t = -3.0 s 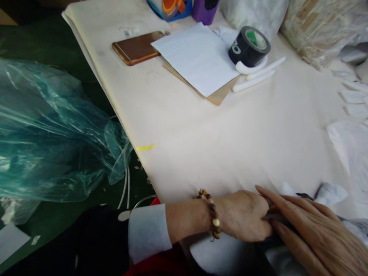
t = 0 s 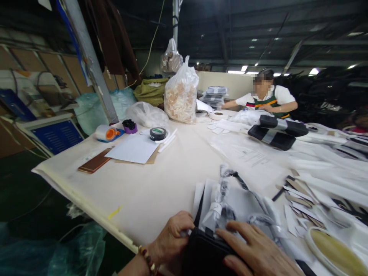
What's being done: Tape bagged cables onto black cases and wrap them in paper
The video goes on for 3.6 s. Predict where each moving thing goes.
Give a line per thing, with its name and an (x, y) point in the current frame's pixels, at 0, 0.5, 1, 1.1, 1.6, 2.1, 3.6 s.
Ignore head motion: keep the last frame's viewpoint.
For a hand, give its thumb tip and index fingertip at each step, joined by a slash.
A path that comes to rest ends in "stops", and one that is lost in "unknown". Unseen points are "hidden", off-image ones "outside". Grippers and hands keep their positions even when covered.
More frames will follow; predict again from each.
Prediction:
black zippered case: (221, 262) (240, 258) (236, 248) (237, 248) (244, 256) (248, 265) (246, 265)
bagged coiled cables: (241, 211) (238, 203) (238, 200) (237, 200) (240, 204) (239, 204) (235, 202)
left hand: (200, 238)/(195, 242) (199, 238)/(192, 238) (200, 239)/(195, 244) (197, 237)/(196, 241) (189, 209)/(191, 207) (216, 202)/(212, 195) (260, 256)/(248, 237)
right hand: (229, 257)/(217, 233) (218, 231)/(221, 226) (220, 228)/(221, 222) (220, 227)/(221, 221) (219, 227)/(221, 218) (220, 227)/(222, 222) (268, 209)/(274, 196)

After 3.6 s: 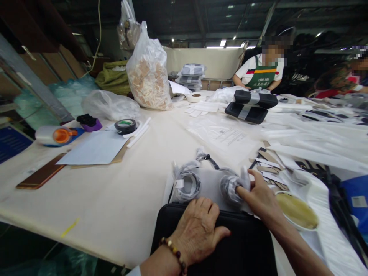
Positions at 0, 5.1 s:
black zippered case: (216, 244) (207, 203)
bagged coiled cables: (210, 184) (198, 183)
left hand: (229, 232)/(219, 217) (220, 162)/(208, 171)
right hand: (238, 184)/(244, 171) (253, 184)/(250, 193)

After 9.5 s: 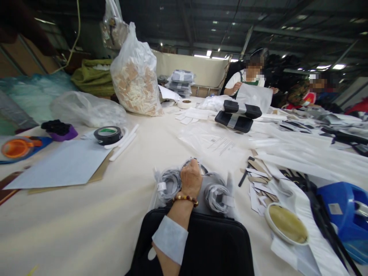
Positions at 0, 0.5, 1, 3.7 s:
strip of clear tape: hidden (190, 262) (192, 218) (196, 195)
left hand: (194, 166)/(197, 167) (197, 164)/(198, 165) (208, 166)/(197, 154) (201, 216)/(197, 225)

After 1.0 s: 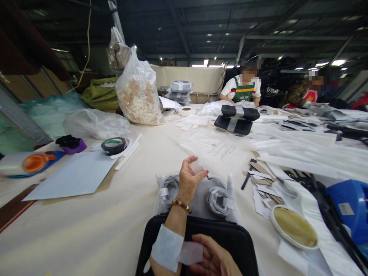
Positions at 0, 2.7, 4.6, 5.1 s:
strip of clear tape: (194, 222) (197, 200) (196, 221) (196, 221)
left hand: (207, 170)/(196, 159) (201, 219)/(198, 229) (193, 271)/(203, 252) (191, 271)/(202, 249)
right hand: outside/(192, 242) (201, 251)/(196, 254) unknown

